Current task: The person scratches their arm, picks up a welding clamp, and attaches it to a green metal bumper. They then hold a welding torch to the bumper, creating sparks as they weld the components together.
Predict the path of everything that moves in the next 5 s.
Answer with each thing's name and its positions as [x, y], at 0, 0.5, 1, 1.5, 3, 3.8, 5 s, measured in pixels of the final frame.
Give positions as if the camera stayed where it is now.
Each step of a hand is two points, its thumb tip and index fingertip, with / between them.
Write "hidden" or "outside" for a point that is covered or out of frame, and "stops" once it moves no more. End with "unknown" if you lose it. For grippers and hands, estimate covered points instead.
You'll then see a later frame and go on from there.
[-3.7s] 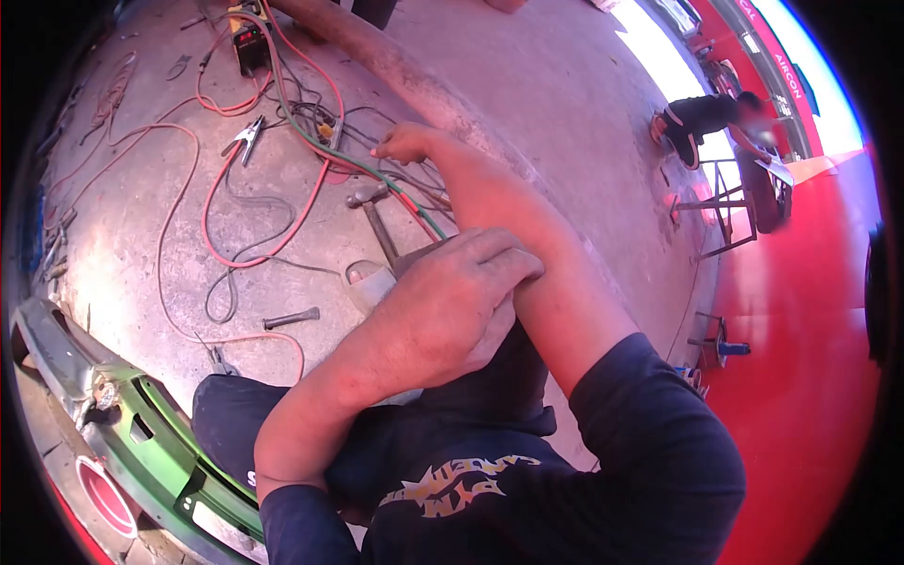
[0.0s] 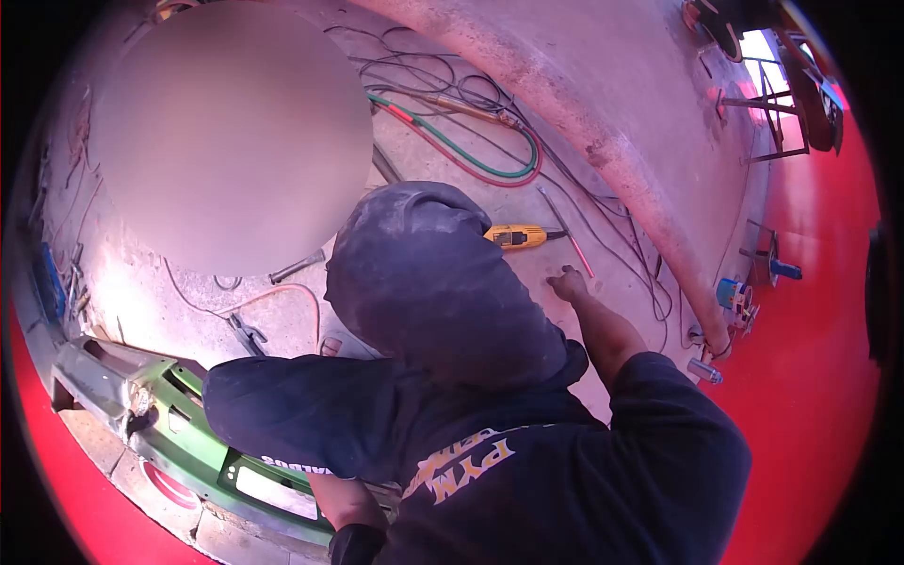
silver welding ground clamp with red cable: [209, 104] [209, 104] [209, 104] [209, 104] [248, 492] [143, 410] [121, 425]
right hand: [548, 279]/[560, 269] [485, 168]/[492, 158] [380, 144]/[385, 130] [445, 164]/[449, 154] [237, 265]/[211, 243] [273, 292]/[236, 269] [268, 240]/[242, 218]

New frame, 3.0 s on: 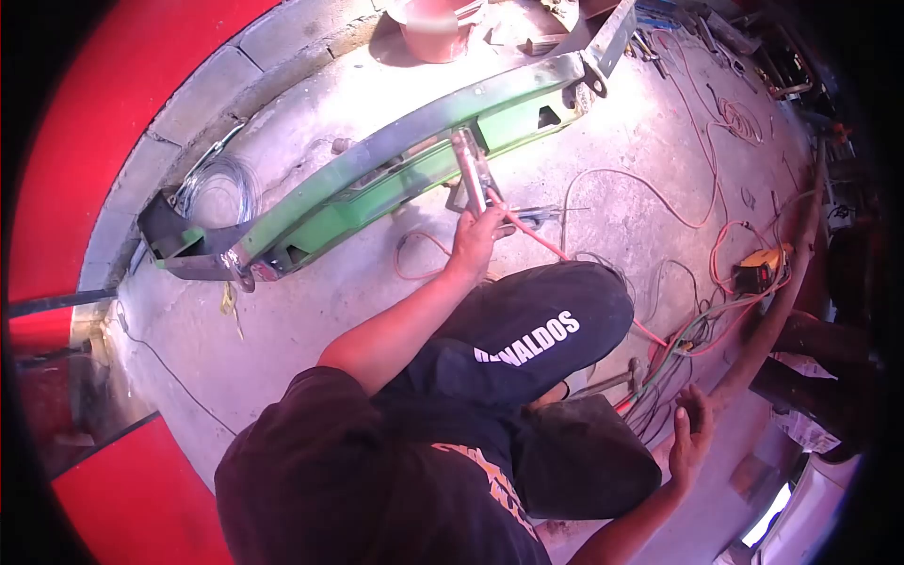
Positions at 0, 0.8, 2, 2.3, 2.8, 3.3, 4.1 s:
silver welding ground clamp with red cable: [472, 169] [610, 130] [617, 90] [615, 90] [610, 95] [617, 100] [617, 100]
left hand: [502, 206]/[504, 199] [625, 156]/[630, 175] [634, 98]/[650, 114] [634, 96]/[646, 109] [633, 115]/[635, 125] [639, 155]/[618, 141] [648, 361]/[664, 342]
right hand: [685, 410]/[694, 389] [654, 399]/[670, 375] [670, 405]/[680, 385] [669, 406]/[680, 388] [669, 408]/[681, 390] [674, 412]/[685, 393] [676, 421]/[686, 407]

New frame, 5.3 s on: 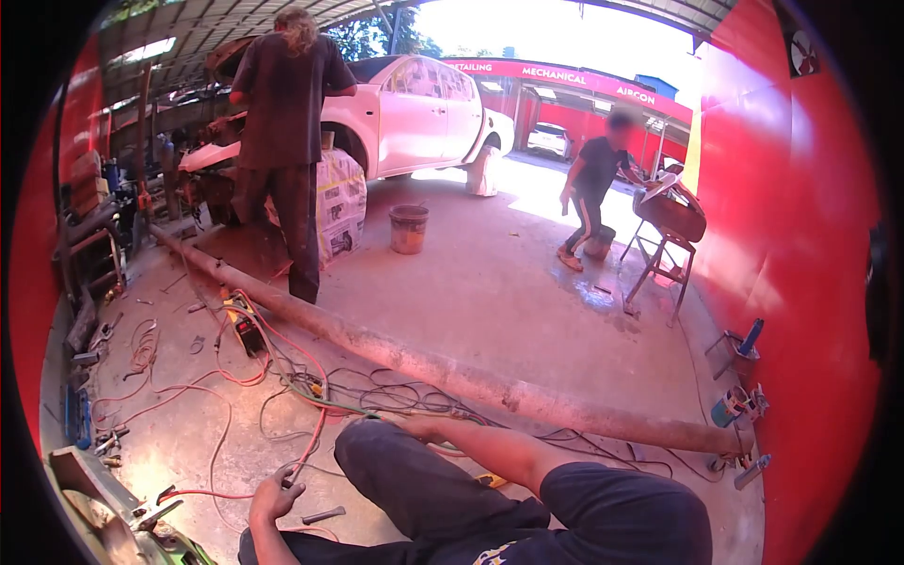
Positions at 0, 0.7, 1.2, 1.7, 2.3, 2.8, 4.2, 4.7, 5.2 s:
right hand: [383, 426]/[381, 436] [350, 407]/[352, 405] [354, 443]/[342, 426] [375, 412]/[383, 403] [374, 411]/[388, 402] [371, 412]/[385, 402] [379, 410]/[387, 397] [377, 419]/[388, 406] [341, 435]/[352, 419]

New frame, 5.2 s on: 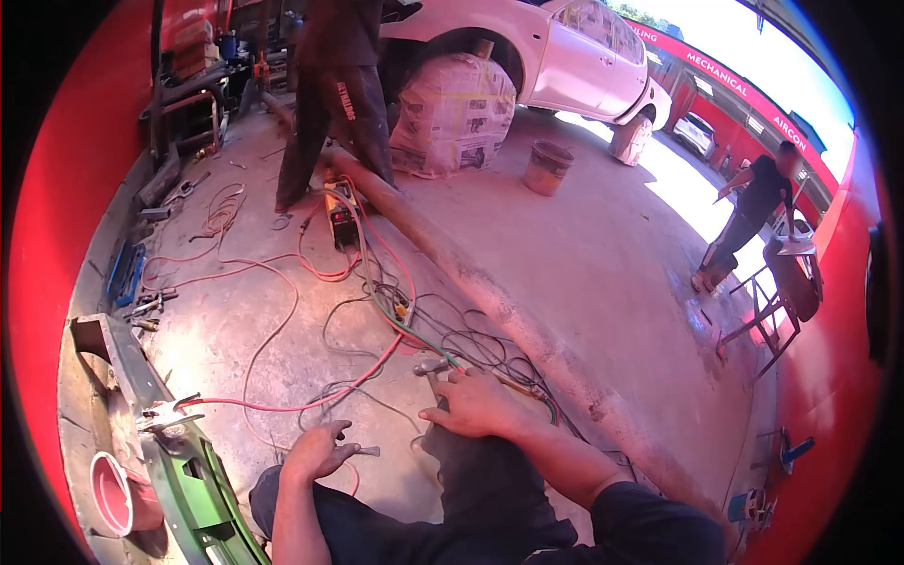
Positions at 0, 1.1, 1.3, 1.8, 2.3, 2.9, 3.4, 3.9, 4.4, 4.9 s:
left hand: [358, 450]/[346, 426] [367, 424]/[359, 404] stops
right hand: [427, 416]/[444, 395] [395, 464]/[363, 438] stops

